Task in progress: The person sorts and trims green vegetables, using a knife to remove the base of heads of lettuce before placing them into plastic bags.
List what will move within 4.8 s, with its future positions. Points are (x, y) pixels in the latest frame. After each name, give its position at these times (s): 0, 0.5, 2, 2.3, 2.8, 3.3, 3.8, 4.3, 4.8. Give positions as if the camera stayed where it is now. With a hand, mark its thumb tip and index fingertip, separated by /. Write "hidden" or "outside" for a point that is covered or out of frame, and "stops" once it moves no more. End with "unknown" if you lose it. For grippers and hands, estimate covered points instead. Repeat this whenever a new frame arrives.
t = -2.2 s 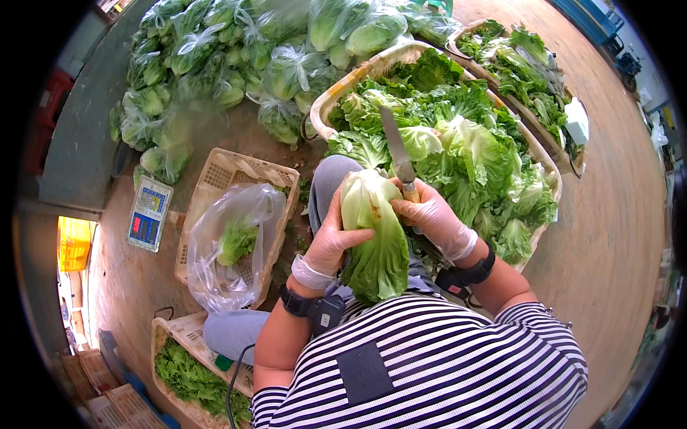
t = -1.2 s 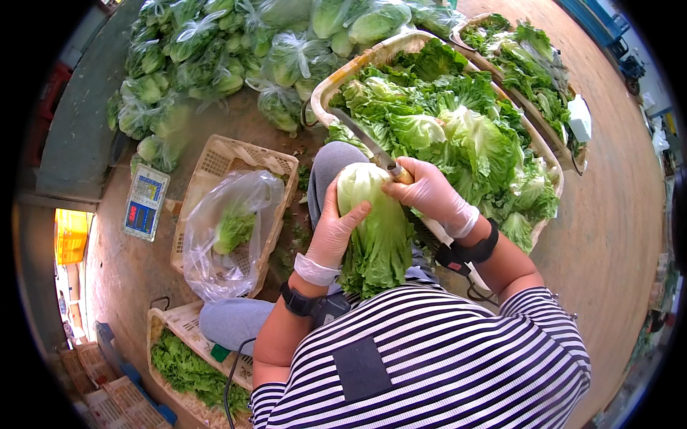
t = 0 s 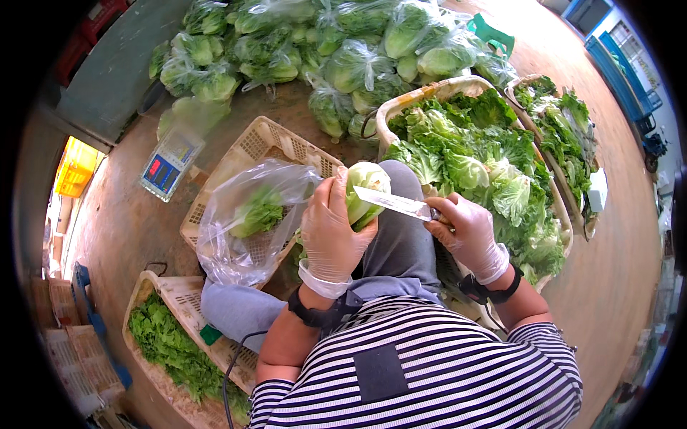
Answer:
knife with wooden handle: (401, 206) (483, 187) hidden hidden hidden hidden (390, 139) (577, 149) (542, 181)
head of lettuce: (363, 195) (376, 198) (259, 212) stops
head of lettuce: hidden hidden hidden hidden (145, 331) (156, 371) (275, 227) (493, 178) (476, 210)
left hand: (368, 216)/(344, 170) (379, 217)/(356, 171) (176, 334)/(176, 320) (164, 353)/(162, 360) (149, 325)/(137, 331) (168, 392)/(168, 382) (242, 250)/(239, 227) (443, 159)/(427, 122) (476, 221)/(484, 165)
right hand: (427, 224)/(431, 202) (474, 194)/(474, 191) (334, 133)/(337, 130) (365, 113)/(358, 106) (376, 123)/(367, 109) (371, 117)/(373, 110) (347, 205)/(339, 153) (546, 163)/(547, 171) (535, 191)/(538, 182)

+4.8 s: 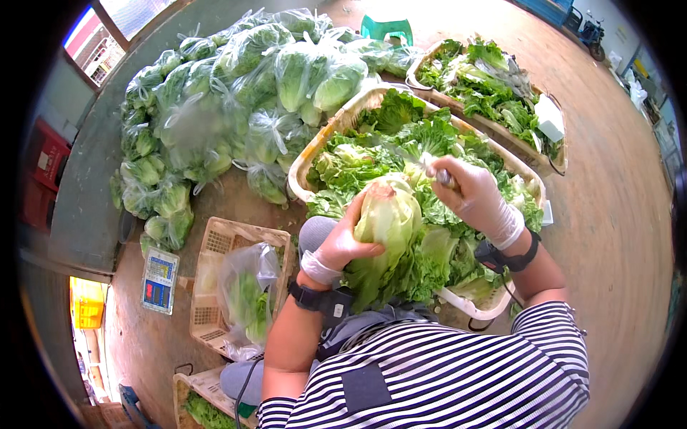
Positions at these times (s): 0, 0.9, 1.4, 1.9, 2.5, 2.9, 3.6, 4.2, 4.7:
knife with wooden handle: (438, 172) (418, 234) (407, 265) (448, 179) (341, 201) (392, 154) (412, 195) (259, 250) (233, 235)
head of lettuce: (384, 236) (402, 285) (402, 286) (391, 280) (344, 270) (359, 285) (259, 310) (260, 360) (261, 298)
clear plastic bag: (247, 297) (247, 297) (247, 297) (247, 297) (247, 297) (247, 297) (247, 297) (242, 289) (230, 291)
left hand: (383, 249)/(380, 187) (388, 302)/(408, 237) (392, 303)/(411, 246) (368, 293)/(391, 241) (304, 276)/(331, 240) (321, 294)/(353, 239) (218, 334)/(220, 309) (219, 369)/(226, 350) (222, 308)/(231, 294)

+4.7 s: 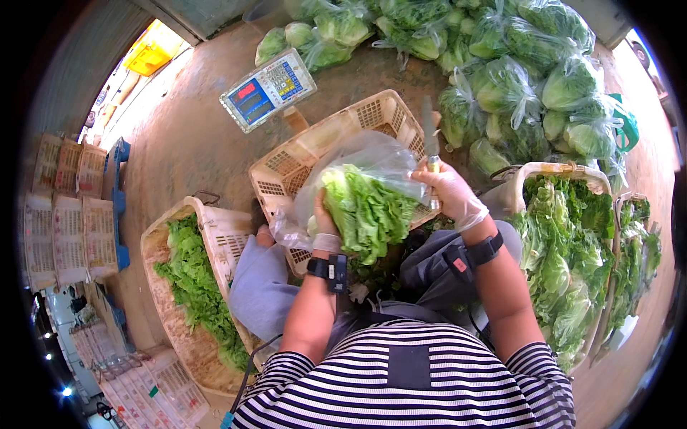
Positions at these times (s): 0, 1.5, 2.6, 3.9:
knife with wooden handle: (432, 150) (448, 158) hidden hidden
clear plastic bag: (354, 182) (353, 205) stops
left hand: (325, 188)/(346, 180) (310, 282)/(304, 254) (181, 254)/(183, 266) (175, 265)/(183, 284)
right hand: (413, 172)/(421, 172) (443, 163)/(447, 159) (541, 195)/(536, 185) (540, 185)/(529, 174)

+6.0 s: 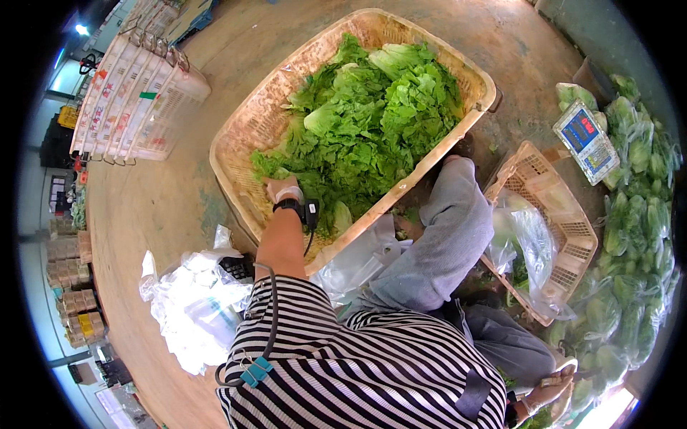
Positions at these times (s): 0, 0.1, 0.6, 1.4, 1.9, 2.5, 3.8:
head of lettuce: (284, 174) (286, 174) (294, 180) (303, 152) (289, 114) stops
left hand: (294, 185)/(271, 179) (295, 177)/(261, 180) (282, 161)/(269, 166) (264, 142)/(284, 136) (329, 178)/(332, 183) (337, 231)/(345, 223) (380, 46)/(372, 46)

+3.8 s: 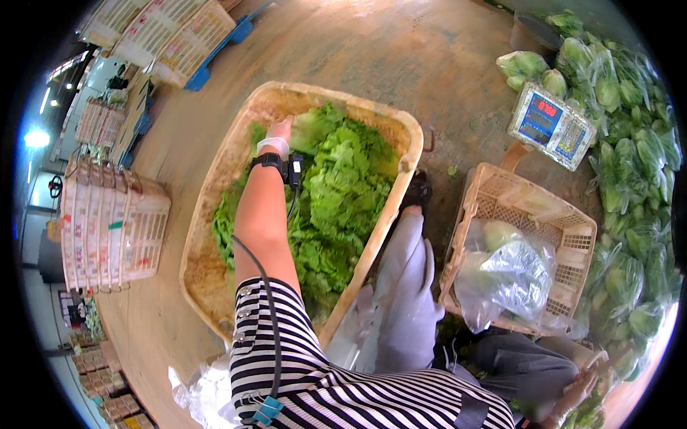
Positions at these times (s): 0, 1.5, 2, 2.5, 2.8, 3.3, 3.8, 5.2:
knife with wooden handle: hidden hidden (588, 359) (599, 361) (598, 356) (598, 355) (603, 353) (596, 371)
head of lettuce: (311, 129) (251, 297) (282, 309) (267, 341) (267, 341) (267, 341) hidden hidden
head of lettuce: (349, 166) (349, 166) (349, 166) (349, 166) (345, 153) (273, 193) (383, 225) (495, 269)
left hand: (292, 117)/(286, 118) (221, 245)/(237, 217) (248, 264)/(258, 268) (350, 137)/(327, 141) (344, 166)/(332, 160) (236, 225)/(245, 217) (304, 257)/(318, 234) (512, 308)/(527, 278)
right hand: (593, 374)/(596, 363) (595, 354)/(597, 342) (593, 362)/(594, 352) (594, 364)/(594, 354) (595, 357)/(595, 348) (591, 358)/(594, 348) (590, 360)/(593, 350) (584, 374)/(588, 365)

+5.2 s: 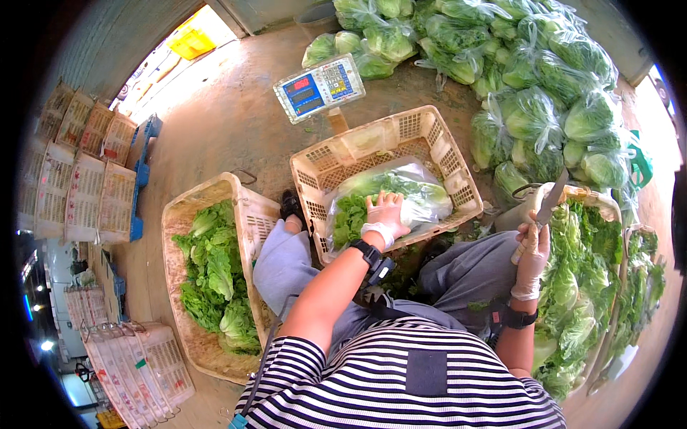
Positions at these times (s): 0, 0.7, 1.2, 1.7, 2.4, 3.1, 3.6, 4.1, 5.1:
knife with wooden handle: (544, 211) (548, 212) (517, 290) (541, 354) (564, 360) (570, 297) stops
head of lettuce: (363, 212) (356, 228) (437, 304) (527, 356) (533, 359) (522, 260) (526, 262) (463, 215) (464, 251)
left hand: (408, 229)/(401, 197) (359, 237)/(354, 202) (428, 309)/(452, 248) (529, 362)/(554, 329) (530, 361)/(554, 335) (500, 311)/(516, 301) (494, 299)/(497, 248) (433, 260)/(447, 235) (432, 286)/(432, 278)
right hand: (532, 225)/(530, 213) (538, 221)/(533, 211) (501, 291)/(511, 272) (545, 370)/(558, 355) (562, 369)/(564, 368) (530, 308)/(529, 292) (529, 310)/(508, 288) (522, 274)/(509, 244) (498, 238)/(478, 229)

